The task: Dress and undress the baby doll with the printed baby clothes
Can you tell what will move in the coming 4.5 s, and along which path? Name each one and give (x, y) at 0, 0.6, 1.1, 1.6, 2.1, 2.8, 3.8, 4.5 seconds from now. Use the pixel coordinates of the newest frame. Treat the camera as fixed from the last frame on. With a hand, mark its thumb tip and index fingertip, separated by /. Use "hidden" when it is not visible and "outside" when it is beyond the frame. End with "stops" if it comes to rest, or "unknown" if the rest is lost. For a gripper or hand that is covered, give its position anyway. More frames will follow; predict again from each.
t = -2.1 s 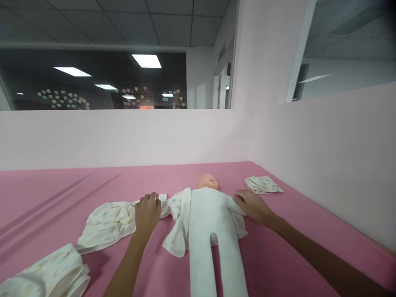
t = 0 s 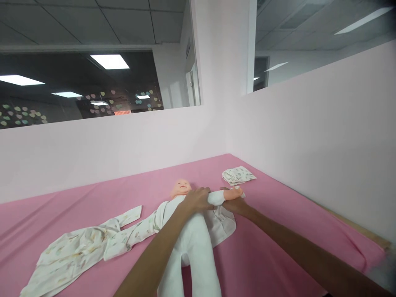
baby doll with white body: (188, 229) (184, 224) (183, 223) (181, 229) (183, 240) stops
green-printed baby shirt: (218, 223) (221, 220) (224, 217) (216, 215) (209, 215) (204, 225) (169, 237) (180, 218)
left hand: (215, 210)/(211, 199) (230, 199)/(223, 197) (228, 204)/(219, 204) (212, 211)/(211, 207) (159, 244)/(162, 239) (156, 239)/(155, 246) (166, 214)/(161, 222) (176, 202)/(178, 202)

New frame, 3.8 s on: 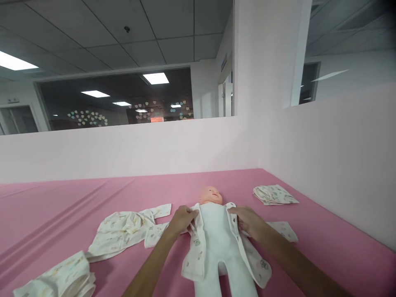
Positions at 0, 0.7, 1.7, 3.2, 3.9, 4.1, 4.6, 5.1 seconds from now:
green-printed baby shirt: (199, 235) (210, 220) (211, 222) (214, 213) (213, 214) stops
left hand: (198, 212)/(193, 219) (208, 203)/(209, 204) (208, 206)/(211, 210) (209, 222)/(208, 223) (202, 219)/(205, 221) (202, 219)/(207, 218) (208, 219)/(211, 220) (206, 225)/(212, 227)
right hand: (230, 211)/(236, 216) (215, 198)/(219, 207) (214, 204)/(209, 203) (231, 220)/(228, 220) (227, 216)/(227, 224) (224, 221)/(222, 221) (220, 215)/(217, 217) (218, 220)/(214, 219)

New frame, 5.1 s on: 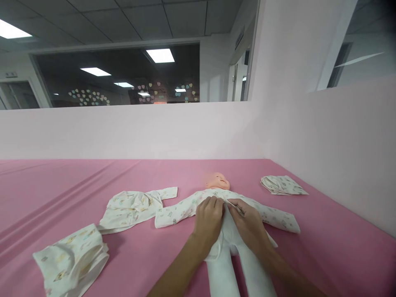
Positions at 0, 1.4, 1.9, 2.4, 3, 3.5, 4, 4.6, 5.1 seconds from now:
left hand: (214, 208)/(221, 210) (221, 201)/(223, 201) (220, 229)/(221, 234) (217, 220)/(224, 220) (223, 225)/(229, 227) (225, 227)/(229, 233) (226, 226)/(230, 232) (224, 224)/(229, 225) (224, 219)/(222, 219)
right hand: (230, 204)/(224, 203) (231, 216)/(224, 204) (247, 236)/(246, 230) (249, 224)/(248, 232) (245, 227)/(236, 224) (240, 223)/(234, 222) (239, 236)/(228, 224) (237, 244)/(225, 223) (234, 243)/(228, 220)

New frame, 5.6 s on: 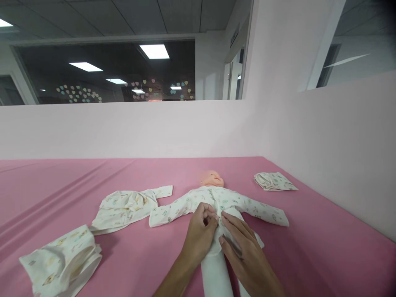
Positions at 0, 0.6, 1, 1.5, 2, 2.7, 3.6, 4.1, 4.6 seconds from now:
baby doll with white body: (222, 220) (222, 220) (220, 217) (220, 214) (220, 205) stops
green-printed baby shirt: (218, 202) (219, 206) (218, 197) (219, 188) (221, 191) (215, 191) (215, 187) (218, 183) (218, 183)
green-printed baby pants: (274, 181) (274, 181) (274, 181) (274, 181) (274, 181) (274, 181) (274, 181) (273, 177) (267, 165)
left hand: (217, 216)/(216, 217) (213, 255)/(213, 237) (199, 205)/(200, 210) (196, 194)/(198, 195) (185, 216)/(194, 206) (184, 200)/(190, 199) (190, 208)/(196, 201) (194, 204)/(195, 206) (198, 195)/(199, 198)
right hand: (223, 239)/(219, 218) (243, 248)/(233, 231) (237, 209)/(230, 213) (235, 191)/(232, 192) (242, 218)/(239, 194) (243, 204)/(238, 196) (240, 196)/(241, 192) (262, 185)/(262, 181) (271, 161)/(270, 166)

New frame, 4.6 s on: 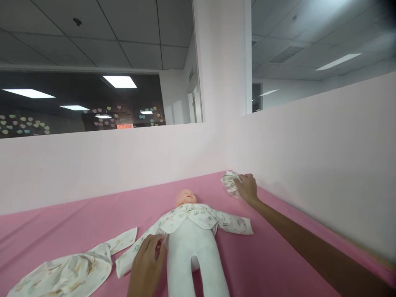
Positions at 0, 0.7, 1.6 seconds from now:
green-printed baby pants: (233, 183) (199, 267) hidden
left hand: (165, 240)/(167, 243) (161, 215)/(161, 232) (164, 205)/(169, 209)
right hand: (235, 179)/(236, 183) (221, 185)/(224, 200) (207, 196)/(198, 202)

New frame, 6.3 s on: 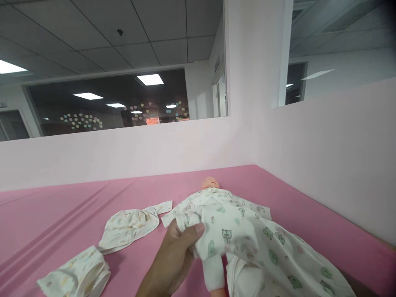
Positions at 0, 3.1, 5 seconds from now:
green-printed baby pants: (257, 246) hidden outside

